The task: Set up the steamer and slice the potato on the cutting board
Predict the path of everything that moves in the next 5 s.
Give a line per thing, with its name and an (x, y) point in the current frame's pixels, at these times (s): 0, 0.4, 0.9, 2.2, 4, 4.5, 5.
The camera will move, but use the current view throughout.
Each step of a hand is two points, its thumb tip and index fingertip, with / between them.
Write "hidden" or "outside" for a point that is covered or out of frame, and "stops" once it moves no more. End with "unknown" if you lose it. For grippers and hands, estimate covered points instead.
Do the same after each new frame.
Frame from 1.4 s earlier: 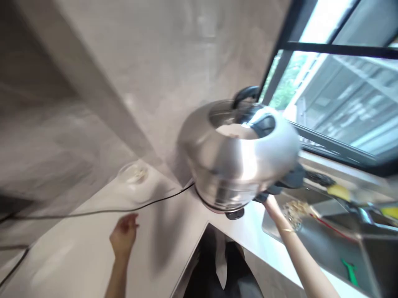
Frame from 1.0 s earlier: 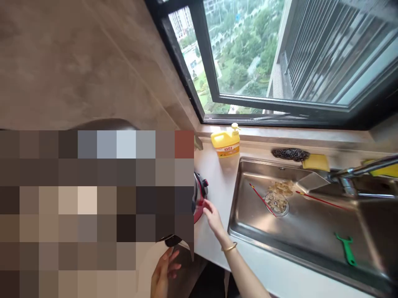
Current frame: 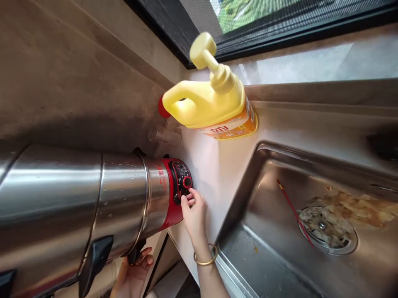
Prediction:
black power cord with plug: hidden hidden hidden hidden (126, 207) (126, 206) (45, 250)
left hand: (130, 255)/(139, 249) (129, 255)/(137, 250) (130, 255)/(133, 251) (127, 256)/(137, 249) (80, 210)/(80, 215) (88, 210)/(83, 212) (106, 267)/(115, 247)
right hand: (185, 196)/(188, 188) (183, 193)/(191, 187) (183, 192)/(192, 184) (187, 195)/(195, 183) unknown

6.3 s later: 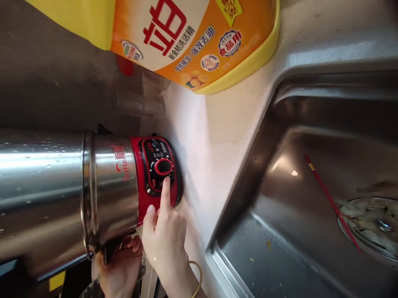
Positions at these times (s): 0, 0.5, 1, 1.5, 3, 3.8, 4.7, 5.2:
red and black steamer dial: (164, 167) (164, 167) (164, 167) (165, 165) (171, 177) (169, 176) stops
left hand: (98, 248)/(119, 247) (100, 250)/(122, 241) (99, 253)/(124, 241) (104, 256)/(113, 268) (104, 257)/(124, 259) (99, 262)/(124, 261) (98, 262)/(124, 263) (97, 262)/(125, 258)
right hand: (154, 209)/(169, 179) (159, 206)/(168, 180) (164, 183)/(176, 167) (156, 170)/(164, 166) (159, 183)/(174, 171) (161, 187)/(174, 171) (153, 184)/(167, 165) (159, 187)/(178, 168)

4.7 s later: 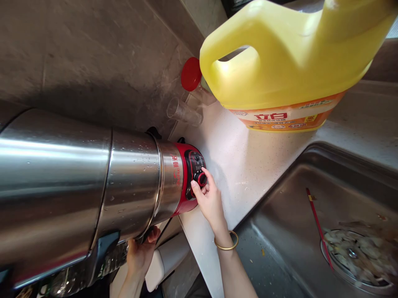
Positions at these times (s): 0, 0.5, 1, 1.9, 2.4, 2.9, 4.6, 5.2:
left hand: (132, 237)/(147, 242) (131, 236)/(147, 238) (131, 237)/(148, 240) (134, 238)/(149, 241) (140, 229)/(155, 239) (133, 236)/(159, 242) unknown
right hand: (195, 184)/(202, 170) (198, 187)/(209, 174) (202, 190)/(205, 170) (203, 198)/(206, 189) (178, 243)/(184, 234) (150, 276)/(153, 280) outside unknown

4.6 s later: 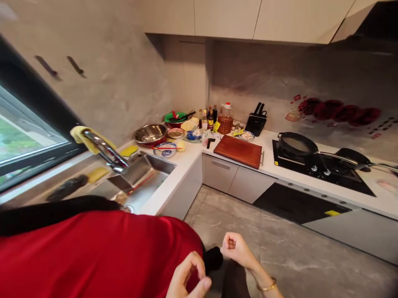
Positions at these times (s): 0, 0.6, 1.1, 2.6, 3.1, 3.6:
peeled potato: (180, 146) (180, 146) (180, 146) (135, 186) (140, 182) (146, 179)
left hand: (208, 277)/(201, 279) (233, 184)/(233, 183) (175, 150)/(175, 150) (121, 188)/(125, 188) unknown
right hand: (221, 257)/(223, 252) (261, 197)/(259, 196) (193, 145)/(195, 146) unknown

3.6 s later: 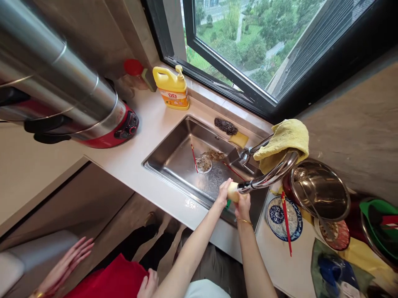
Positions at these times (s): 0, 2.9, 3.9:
peeled potato: (233, 192) (281, 293) (190, 194)
black kitchen knife: hidden outside (228, 177)
left hand: (230, 179)/(234, 180) outside/(276, 278) (197, 204)/(188, 189)
right hand: (238, 191)/(241, 187) outside (244, 189)/(245, 182)

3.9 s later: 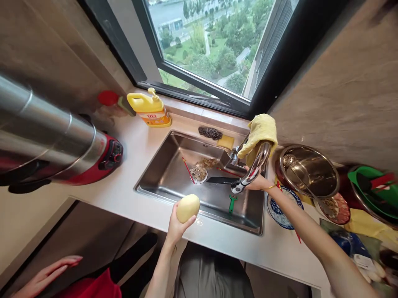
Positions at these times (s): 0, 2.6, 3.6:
peeled potato: (188, 208) (197, 201) outside
black kitchen knife: (223, 180) hidden outside
left hand: (195, 216)/(184, 203) (201, 202)/(197, 197) outside

